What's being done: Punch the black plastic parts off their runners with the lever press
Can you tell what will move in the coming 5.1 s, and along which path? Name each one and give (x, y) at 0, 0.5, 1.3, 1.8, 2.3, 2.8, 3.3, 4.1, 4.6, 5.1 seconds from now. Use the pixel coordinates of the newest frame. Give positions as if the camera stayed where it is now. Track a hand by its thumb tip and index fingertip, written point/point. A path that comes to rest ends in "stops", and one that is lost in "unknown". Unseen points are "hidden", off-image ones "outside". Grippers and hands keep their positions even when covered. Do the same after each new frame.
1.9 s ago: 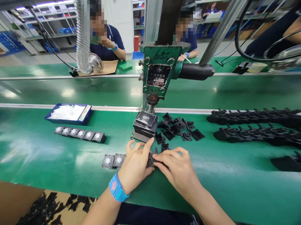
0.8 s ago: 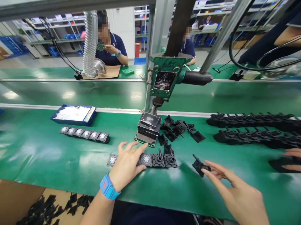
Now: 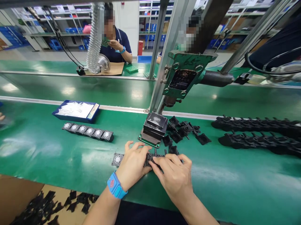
black plastic part with spout: (203, 139) (203, 139) (203, 139) (187, 149) (159, 168) (139, 158) (138, 160) (142, 160) stops
black plastic part with spout: hidden hidden (196, 130) (196, 130) (196, 130) (196, 130) (196, 130) (198, 133) (201, 130) (164, 163)
left hand: (147, 162)/(153, 148) (153, 163)/(153, 158) (138, 167)/(142, 149) (137, 166)/(141, 150) (136, 164)/(142, 141) (136, 163)/(141, 142) (138, 165)/(140, 154) (126, 168)/(131, 146) (129, 166)/(132, 150) (129, 167)/(132, 144)
right hand: (153, 158)/(155, 161) (152, 157)/(155, 160) (204, 157)/(199, 153) (190, 153)/(189, 145) (165, 168)/(162, 164) (141, 156)/(137, 157) (143, 156)/(139, 159) (194, 133)/(196, 135) (195, 126)/(201, 129) (167, 162)/(165, 158)

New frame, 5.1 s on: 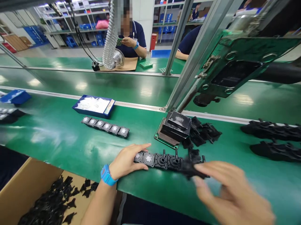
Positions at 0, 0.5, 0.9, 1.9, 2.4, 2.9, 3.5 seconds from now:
black plastic part with spout: (192, 169) (148, 158) (148, 159) (149, 158) (149, 158) (149, 158) hidden
black plastic part with spout: (193, 154) (193, 154) (193, 154) (190, 154) (192, 155) (228, 162) (132, 156)
left hand: (147, 167)/(150, 144) (147, 167)/(150, 143) (148, 167)/(150, 144) (137, 163)/(139, 142) unknown
right hand: (199, 170)/(197, 165) (151, 157)/(145, 157) (150, 157)/(145, 157) (196, 160)/(194, 153) (192, 159)/(195, 155) (237, 165)/(238, 158) (134, 155)/(131, 156)

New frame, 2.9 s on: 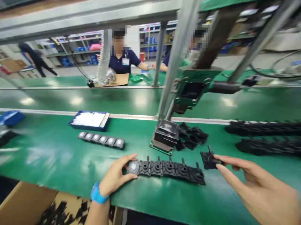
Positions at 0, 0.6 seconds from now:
black plastic part with spout: (209, 160) (128, 166)
right hand: (216, 161)/(218, 155) (129, 165)/(127, 166)

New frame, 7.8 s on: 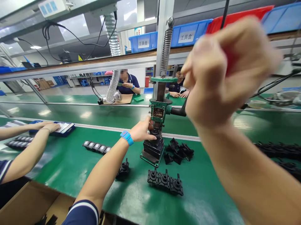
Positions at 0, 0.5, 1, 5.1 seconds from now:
press lever with red knob: (219, 66) (203, 68) (193, 69) (198, 104)
black plastic part with spout: (153, 178) (153, 178) (153, 174) (134, 170)
black plastic part with spout: (153, 134) (134, 165) hidden (126, 169)
left hand: (156, 138)/(152, 124) (131, 170)/(133, 159) (150, 184)/(150, 169) unknown

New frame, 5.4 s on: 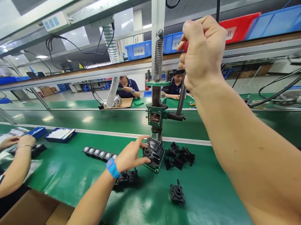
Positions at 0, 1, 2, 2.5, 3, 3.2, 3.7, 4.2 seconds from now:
black plastic part with spout: (177, 194) (155, 145) (155, 139) (156, 182) (150, 175) (146, 174) (148, 174) (237, 213)
black plastic part with spout: (148, 152) (141, 175) (141, 175) (141, 175) (141, 175) (141, 175) (141, 176) (215, 207)
black plastic part with spout: (133, 176) (133, 176) (133, 176) (132, 176) (131, 177) (130, 175) (132, 176) (202, 203)
black plastic part with spout: (124, 178) (124, 178) (124, 178) (124, 178) (124, 178) (124, 178) (121, 173) (201, 197)
black plastic part with spout: hidden hidden hidden (121, 175) (121, 175) (121, 175) (114, 176) (175, 190)
black plastic part with spout: hidden hidden hidden (104, 177) (104, 177) (102, 175) (105, 173) (179, 187)
left hand: (149, 159)/(149, 137) (154, 152)/(148, 131) (156, 144)/(151, 122) (162, 194)/(160, 164) (136, 188)/(137, 161) (111, 184)/(110, 161) (119, 186)/(121, 169) (184, 209)/(184, 185)
right hand: (188, 19)/(190, 35) (187, 21)/(190, 33) (182, 30)/(178, 36) (164, 184)/(162, 175) (152, 177)/(148, 167) (149, 180)/(145, 166) (140, 191)/(136, 173) (209, 220)/(208, 196)

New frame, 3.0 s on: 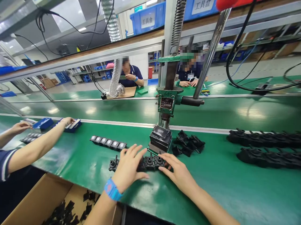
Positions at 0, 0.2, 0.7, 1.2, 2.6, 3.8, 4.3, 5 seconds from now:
black plastic part with spout: (161, 162) (157, 161) (159, 162) (256, 199) hidden hidden hidden hidden
black plastic part with spout: (150, 162) (150, 162) (150, 162) (227, 192) hidden hidden hidden hidden
black plastic part with spout: (141, 164) (139, 162) (140, 163) (213, 188) hidden hidden hidden hidden
black plastic part with spout: (135, 164) (135, 164) (132, 161) (221, 185) hidden hidden hidden hidden
black plastic part with spout: (131, 162) (131, 162) (123, 162) (186, 176) hidden hidden hidden hidden
black plastic part with spout: (114, 165) (113, 163) (116, 161) (198, 175) hidden hidden hidden hidden
row of black housings with white impellers: (109, 143) (109, 143) (109, 143) (109, 143) (111, 144) (162, 170) (163, 166) (163, 166)
black plastic part with spout: hidden hidden hidden hidden hidden (199, 144) (201, 145) (207, 168)
left hand: (145, 174)/(145, 149) (121, 170)/(118, 149) (128, 171)/(130, 156) (193, 192)/(194, 171) (116, 149)/(113, 139) (160, 177)/(149, 156) (178, 207)/(171, 191) (185, 209)/(185, 203)
right hand: (161, 164)/(157, 154) (158, 167)/(154, 153) (149, 176)/(145, 160) (220, 203)/(220, 182) unknown

